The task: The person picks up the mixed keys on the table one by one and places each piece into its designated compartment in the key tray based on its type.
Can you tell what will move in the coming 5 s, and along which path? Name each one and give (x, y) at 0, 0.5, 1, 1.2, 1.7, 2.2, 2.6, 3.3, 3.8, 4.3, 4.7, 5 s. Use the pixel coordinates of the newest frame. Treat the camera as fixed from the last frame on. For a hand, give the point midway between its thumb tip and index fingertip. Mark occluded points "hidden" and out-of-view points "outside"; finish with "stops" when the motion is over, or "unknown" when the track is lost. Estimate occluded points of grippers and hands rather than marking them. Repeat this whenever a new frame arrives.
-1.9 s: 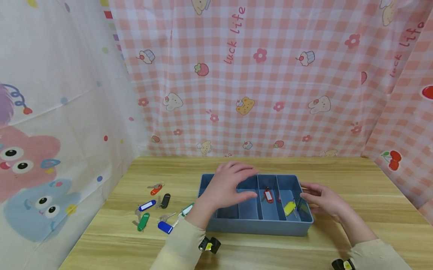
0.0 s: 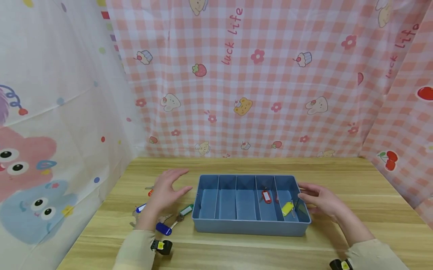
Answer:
left hand: (190, 177) (178, 174) (169, 171) (166, 171) (162, 170) (161, 174) (161, 178) (160, 181) (162, 184) stops

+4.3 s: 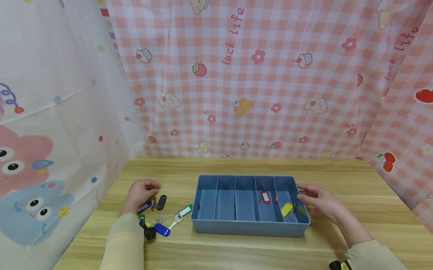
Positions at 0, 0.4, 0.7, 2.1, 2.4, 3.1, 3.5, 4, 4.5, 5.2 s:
key with orange-red tag: (154, 188) (154, 188) (153, 188) (167, 182) (172, 179) (179, 173) (184, 172) (191, 171) (197, 171) (207, 171)
left hand: (161, 186) (159, 186) (158, 186) (168, 174) (172, 172) (179, 166) (183, 165) (190, 163) (197, 162) (207, 163)

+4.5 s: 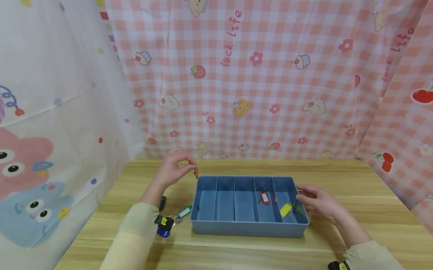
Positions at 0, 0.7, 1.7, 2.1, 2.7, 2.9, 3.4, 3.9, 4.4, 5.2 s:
key with orange-red tag: (196, 172) (206, 172) (226, 172) (234, 173) (248, 182) (253, 188) (260, 196) (266, 199) (268, 201) (271, 219)
left hand: (196, 163) (206, 164) (226, 164) (234, 164) (249, 175) (254, 181) (261, 187) (267, 190) stops

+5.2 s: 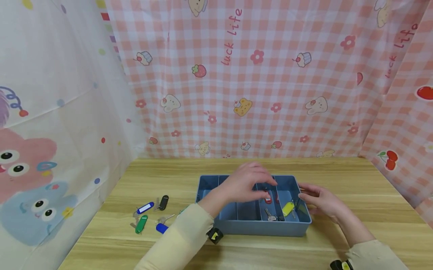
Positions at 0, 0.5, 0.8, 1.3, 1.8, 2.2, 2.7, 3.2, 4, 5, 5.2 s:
left hand: (270, 188) (265, 192) (260, 192) (248, 192) (235, 193) (225, 194) (207, 194) (192, 194) (168, 193) (147, 195) (145, 196)

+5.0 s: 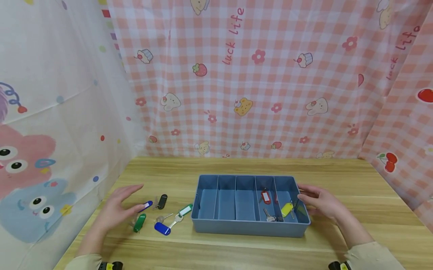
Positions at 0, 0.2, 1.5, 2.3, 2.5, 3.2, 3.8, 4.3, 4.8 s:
left hand: (146, 194) (144, 195) (140, 201) (141, 204) (141, 205) (142, 206) (144, 202) (147, 197) (152, 195)

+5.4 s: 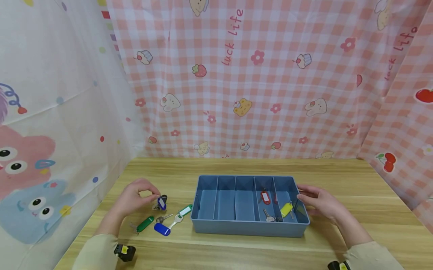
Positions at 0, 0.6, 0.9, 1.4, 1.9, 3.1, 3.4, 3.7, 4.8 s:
key with blue tag and white label: (161, 203) (170, 201) (174, 200) (182, 199) (193, 198) (224, 198) (232, 195) (237, 192) (243, 185)
left hand: (161, 193) (170, 192) (174, 192) (181, 190) (192, 189) (223, 188) (232, 185) (237, 182) (244, 175)

